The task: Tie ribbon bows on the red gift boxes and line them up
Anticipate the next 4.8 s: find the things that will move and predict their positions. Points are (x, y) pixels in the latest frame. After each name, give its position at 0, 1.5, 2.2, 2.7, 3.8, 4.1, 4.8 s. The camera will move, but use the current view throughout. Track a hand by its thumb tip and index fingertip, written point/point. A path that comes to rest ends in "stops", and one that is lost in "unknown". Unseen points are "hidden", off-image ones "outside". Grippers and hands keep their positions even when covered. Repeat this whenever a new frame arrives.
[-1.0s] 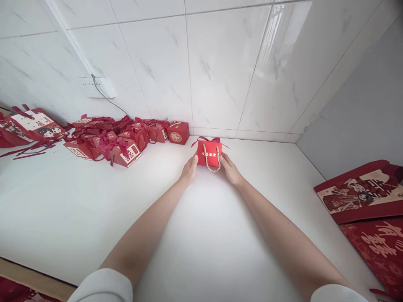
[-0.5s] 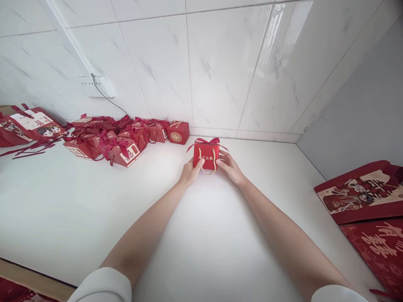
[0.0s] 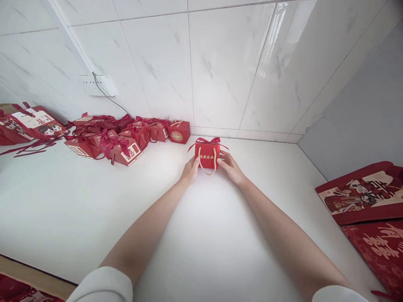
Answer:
left hand: (199, 156)/(204, 154) (198, 157)/(205, 152) (197, 156)/(205, 152) (205, 159)/(196, 149) (200, 156)/(205, 157) (195, 153)/(202, 164) (206, 161)/(210, 171)
right hand: (219, 159)/(219, 150) (219, 159)/(219, 151) (219, 159)/(220, 150) (219, 159)/(220, 151) (219, 159)/(218, 151) (222, 158)/(218, 151) (214, 166)/(211, 165)

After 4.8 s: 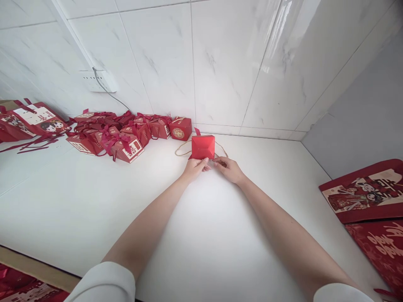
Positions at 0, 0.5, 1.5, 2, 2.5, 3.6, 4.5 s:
red gift box with gold emblem and gold rope handles: (203, 148) (202, 150) (208, 148) (210, 150) (210, 152) (206, 146) (215, 157)
left hand: (208, 158)/(211, 168) (202, 154)/(202, 166) (203, 162)/(199, 163) (201, 156)/(196, 162) (198, 153)/(196, 164) (200, 153)/(200, 146) (200, 167)/(204, 151)
right hand: (215, 163)/(213, 162) (216, 163)/(213, 162) (219, 162)/(218, 157) (219, 161)/(221, 160) (218, 165)/(221, 165) (218, 166)/(212, 157) (248, 148)/(235, 153)

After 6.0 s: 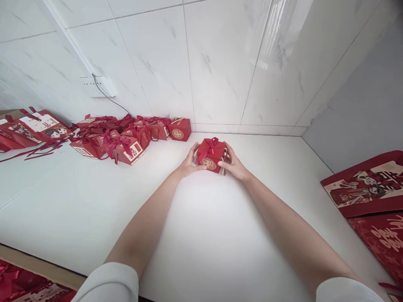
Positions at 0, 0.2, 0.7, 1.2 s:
left hand: (204, 166)/(199, 143) (185, 147)/(196, 145) (195, 155)/(195, 156) (176, 149)/(175, 153)
right hand: (220, 161)/(223, 142) (223, 159)/(222, 143) (229, 152)/(228, 148) (258, 142)/(256, 141)

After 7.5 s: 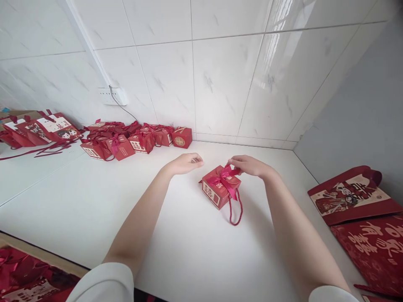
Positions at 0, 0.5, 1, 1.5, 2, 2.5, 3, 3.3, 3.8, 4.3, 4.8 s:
red gift box with white label and dark red rope handles: (221, 186) (217, 185) (203, 182) (203, 182) (206, 182) stops
left hand: (204, 164)/(203, 164) (207, 170)/(207, 168) (200, 168)/(204, 165) (205, 162)/(204, 165) (203, 173)/(205, 171) (205, 167)/(203, 175) (203, 172)/(199, 178) (202, 172)/(199, 178) (207, 173)/(196, 179) (208, 176)/(196, 180) (209, 180)/(194, 179)
right hand: (228, 161)/(230, 167) (228, 172)/(225, 170) (219, 174)/(220, 175) (216, 177)/(221, 179) (219, 168)/(222, 174) (218, 170)/(226, 178) (221, 171)/(227, 178) (220, 171)/(226, 178) (212, 168)/(222, 177) (207, 192)/(202, 193) (211, 202)/(209, 208)

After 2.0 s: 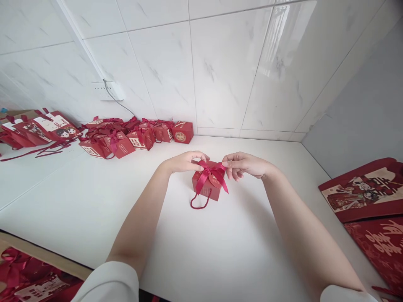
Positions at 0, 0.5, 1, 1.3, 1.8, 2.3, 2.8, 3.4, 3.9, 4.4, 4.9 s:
left hand: (206, 170)/(207, 167) (207, 164)/(205, 172) (205, 170)/(201, 175) (205, 169)/(201, 175) (209, 170)/(198, 177) (211, 173)/(198, 177) (212, 177)/(196, 176) (211, 177)/(197, 176) (213, 172)/(204, 172) (215, 173)/(212, 171) (215, 173)/(213, 171)
right hand: (222, 165)/(226, 170) (221, 167)/(230, 174) (225, 168)/(232, 175) (224, 167)/(231, 175) (215, 165)/(226, 174) (210, 190)/(205, 190) (215, 201)/(212, 207) (208, 214)/(212, 217) (220, 157)/(220, 160) (217, 165)/(214, 166) (216, 158)/(217, 164)

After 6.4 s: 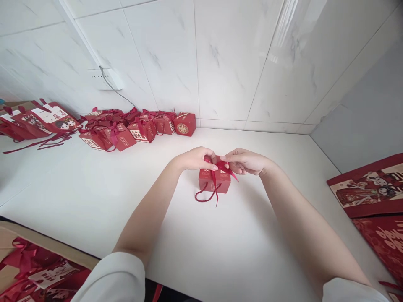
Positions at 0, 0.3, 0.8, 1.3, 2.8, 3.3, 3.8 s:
left hand: (219, 170)/(217, 166) (219, 169)/(221, 163) (213, 163)/(216, 163) (214, 165)/(221, 167) (212, 159)/(212, 154) (223, 158)/(216, 156) (221, 167)/(221, 166)
right hand: (221, 159)/(234, 169) (221, 153)/(229, 167) (223, 155)/(229, 166) (222, 154)/(227, 166) (227, 157)/(234, 164) (227, 154)/(236, 163) (224, 153)/(224, 163)

